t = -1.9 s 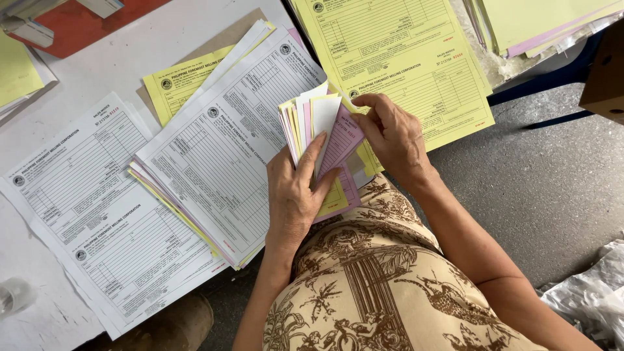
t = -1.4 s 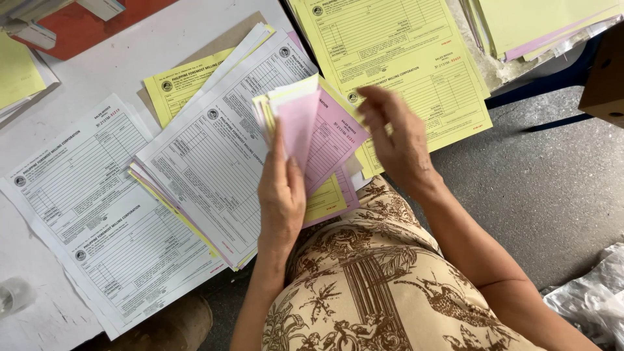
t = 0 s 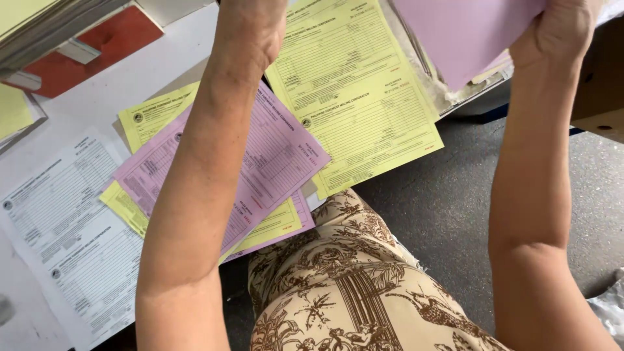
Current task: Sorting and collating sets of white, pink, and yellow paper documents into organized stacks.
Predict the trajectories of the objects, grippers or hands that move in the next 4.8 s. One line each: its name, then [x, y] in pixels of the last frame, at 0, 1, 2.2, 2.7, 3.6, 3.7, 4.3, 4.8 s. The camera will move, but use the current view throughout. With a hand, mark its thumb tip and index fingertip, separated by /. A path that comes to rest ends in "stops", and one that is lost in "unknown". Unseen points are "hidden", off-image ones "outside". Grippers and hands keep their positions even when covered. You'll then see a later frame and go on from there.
bundle of white, pink and yellow forms: [468, 24] [421, 18] [421, 18] [421, 18] hidden hidden hidden hidden
yellow form: hidden [300, 148] hidden hidden [483, 18] stops
pink form: [244, 166] [206, 147] [184, 153] [183, 155] [188, 161] stops
yellow form: hidden hidden [288, 153] [288, 153] [288, 153] [289, 152] [288, 149] [265, 149]
left hand: [274, 10]/outside [269, 165]/[262, 159] [258, 191]/[265, 171] [251, 195]/[257, 169] [291, 198]/[270, 163] [292, 199]/[273, 162] [292, 197]/[271, 162] [273, 187]/[275, 166]

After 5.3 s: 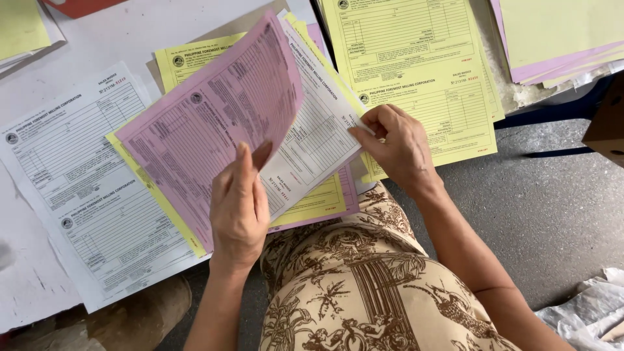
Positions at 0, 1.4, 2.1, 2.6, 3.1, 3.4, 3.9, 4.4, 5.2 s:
pink form: [215, 127] [160, 155] hidden hidden hidden hidden hidden hidden hidden
yellow form: [156, 190] [143, 161] [494, 42] [589, 42] [529, 31] [560, 38] stops
white form: [312, 132] [255, 89] hidden hidden hidden hidden hidden hidden hidden
pink form: hidden [249, 126] [249, 126] [249, 126] [249, 126] [249, 126] [212, 147] [201, 147] [189, 152]
yellow form: hidden hidden hidden hidden hidden hidden hidden [319, 143] [268, 109]
white form: hidden hidden hidden hidden hidden hidden hidden [349, 133] [307, 132]
left hand: [260, 169]/[248, 149] [300, 171]/[306, 146] outside unknown
right hand: [353, 128]/[364, 124] [369, 116]/[366, 91] [536, 55]/[501, 31] outside [597, 31]/outside [389, 137]/[389, 133] [339, 138]/[350, 142] [370, 160]/[339, 144] [319, 121]/[320, 85]

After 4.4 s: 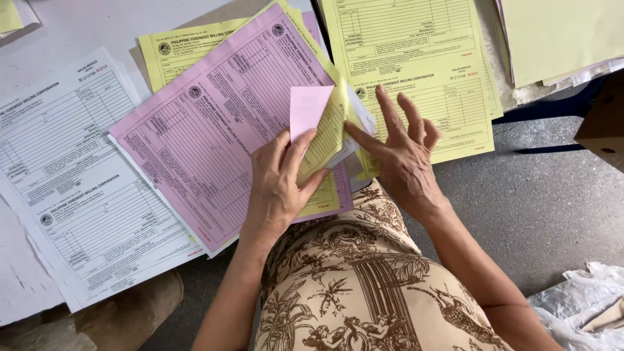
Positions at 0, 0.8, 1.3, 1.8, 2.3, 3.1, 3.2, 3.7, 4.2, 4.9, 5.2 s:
pink form: [224, 127] [213, 132] [244, 121] [235, 118] [183, 141] [172, 143] [185, 65] [611, 65] [590, 62] [602, 39] [602, 39]
yellow form: [329, 132] [283, 97] [354, 108] [207, 208] [214, 201] [291, 127] [304, 115] [385, 37] [584, 22] [596, 7] [596, 7]
white form: [359, 122] [319, 120] [469, 16] [355, 59] [279, 69] [256, 101] [265, 98] hidden hidden hidden hidden
pink form: hidden hidden [147, 129] [147, 129] [147, 129] [147, 129] [147, 129] [147, 129] [147, 129] [227, 111] [228, 109]
yellow form: hidden hidden hidden hidden hidden hidden hidden hidden hidden [332, 127] [323, 101]
left hand: [326, 174]/[309, 135] [290, 155]/[285, 119] [305, 189]/[308, 163] [310, 172]/[307, 163] [317, 172]/[310, 151] [330, 157]/[328, 130] [321, 144]/[323, 123] [254, 30]/[243, 11] [318, 180]/[302, 145] [317, 169]/[310, 144] [305, 159]/[298, 145]
right hand: [378, 150]/[349, 133] [331, 108]/[333, 72] [529, 43]/[546, 15] [412, 98]/[412, 72] [385, 99]/[378, 75] [364, 142]/[382, 80] [379, 131]/[395, 74] [474, 78]/[490, 39] outside/[618, 20] [393, 146]/[353, 130] [399, 139]/[364, 118]

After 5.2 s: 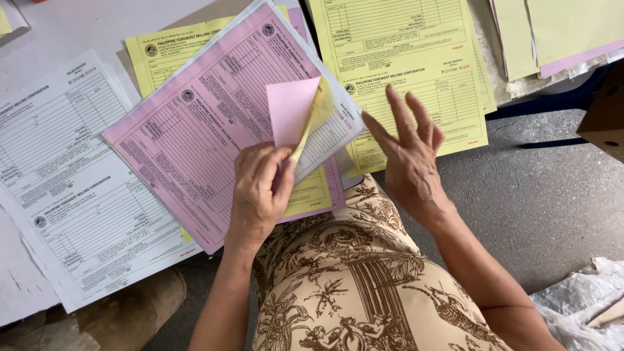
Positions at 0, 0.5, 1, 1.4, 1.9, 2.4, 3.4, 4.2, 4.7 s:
pink form: [215, 127] [210, 127] [242, 119] [258, 123] [192, 43] [158, 37] [590, 65] stops
yellow form: [316, 112] [287, 104] [356, 104] [148, 58] [151, 56] [325, 60] [577, 30] stops
white form: [331, 129] [321, 114] [430, 21] [356, 39] [263, 109] [271, 135] hidden hidden hidden
pink form: hidden hidden [137, 138] [137, 138] [137, 138] [137, 138] [221, 132] [221, 128] [204, 133]
yellow form: hidden hidden hidden hidden hidden hidden [331, 136] [308, 119] [277, 118]
white form: hidden hidden hidden hidden hidden hidden [351, 109] [332, 128] [315, 118]
left hand: [300, 169]/[292, 154] [296, 164]/[286, 136] [293, 169]/[299, 157] [309, 178]/[305, 145] [319, 172]/[321, 137] [271, 91]/[278, 77] [299, 162]/[295, 143] [302, 163]/[290, 150] [276, 164]/[240, 144]
right hand: [395, 148]/[360, 127] [352, 114]/[337, 90] [518, 19]/outside [449, 80]/[463, 49] [365, 136]/[355, 117] [437, 98]/[442, 50] [430, 104]/[411, 94] [355, 113]/[366, 110] [344, 115]/[363, 102]

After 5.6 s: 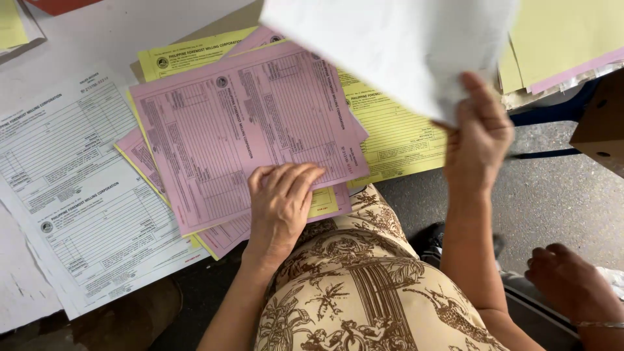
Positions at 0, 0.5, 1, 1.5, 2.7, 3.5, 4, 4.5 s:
pink form: [246, 135] [174, 167] [452, 36] hidden [549, 77] stops
yellow form: [141, 132] [130, 133] [380, 66] [526, 27] [513, 51] stops
white form: [400, 44] [258, 107] [200, 83] hidden hidden hidden hidden hidden
pink form: [137, 154] [137, 154] [137, 154] [137, 154] [231, 133] [211, 139] [209, 136] [203, 133]
yellow form: hidden hidden hidden hidden hidden [322, 135] [303, 120] [281, 113]
left hand: [314, 185]/[318, 170] [285, 153]/[293, 144] [220, 129]/[229, 117] [308, 186]/[285, 140] [318, 200]/[293, 156] [311, 193]/[291, 148] [296, 178]/[285, 144] [275, 166]/[252, 136]
right hand: [463, 104]/[469, 80] [363, 144]/[352, 117] [339, 131]/[337, 106] [549, 26]/[572, 16] [341, 126]/[359, 129] [356, 118]/[365, 133] [350, 124]/[361, 128] [344, 114]/[341, 85]

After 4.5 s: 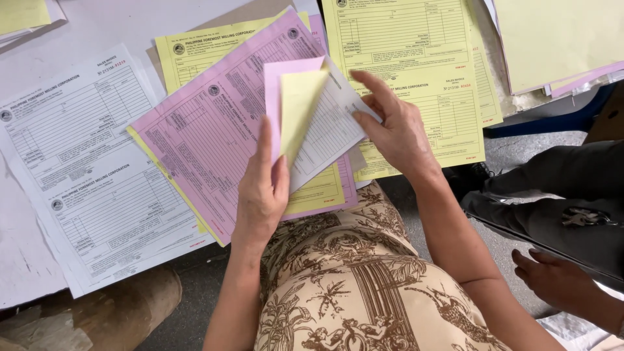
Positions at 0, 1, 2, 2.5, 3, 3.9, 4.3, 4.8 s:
pink form: [219, 125] [255, 26] [520, 65] [604, 77] [598, 94] stops
yellow form: [298, 107] [171, 120] [579, 37] [577, 30] outside stops
white form: [330, 127] [289, 113] hidden hidden [540, 43] stops
pink form: hidden [253, 120] [253, 120] [253, 120] [263, 114] [197, 151] [206, 152] [189, 152]
left hand: [288, 161]/[267, 129] [307, 170]/[318, 157] [323, 184]/[306, 140] [273, 152]/[262, 122] [193, 126]/[180, 113] [143, 204]/[118, 179] [156, 202]/[139, 179] [139, 209]/[120, 184]
right hand: [360, 111]/[359, 81] [385, 169]/[372, 146] [604, 30]/outside [588, 65]/outside [397, 145]/[397, 119] [308, 218]/[287, 206] [301, 217]/[293, 207] [301, 222]/[296, 208]

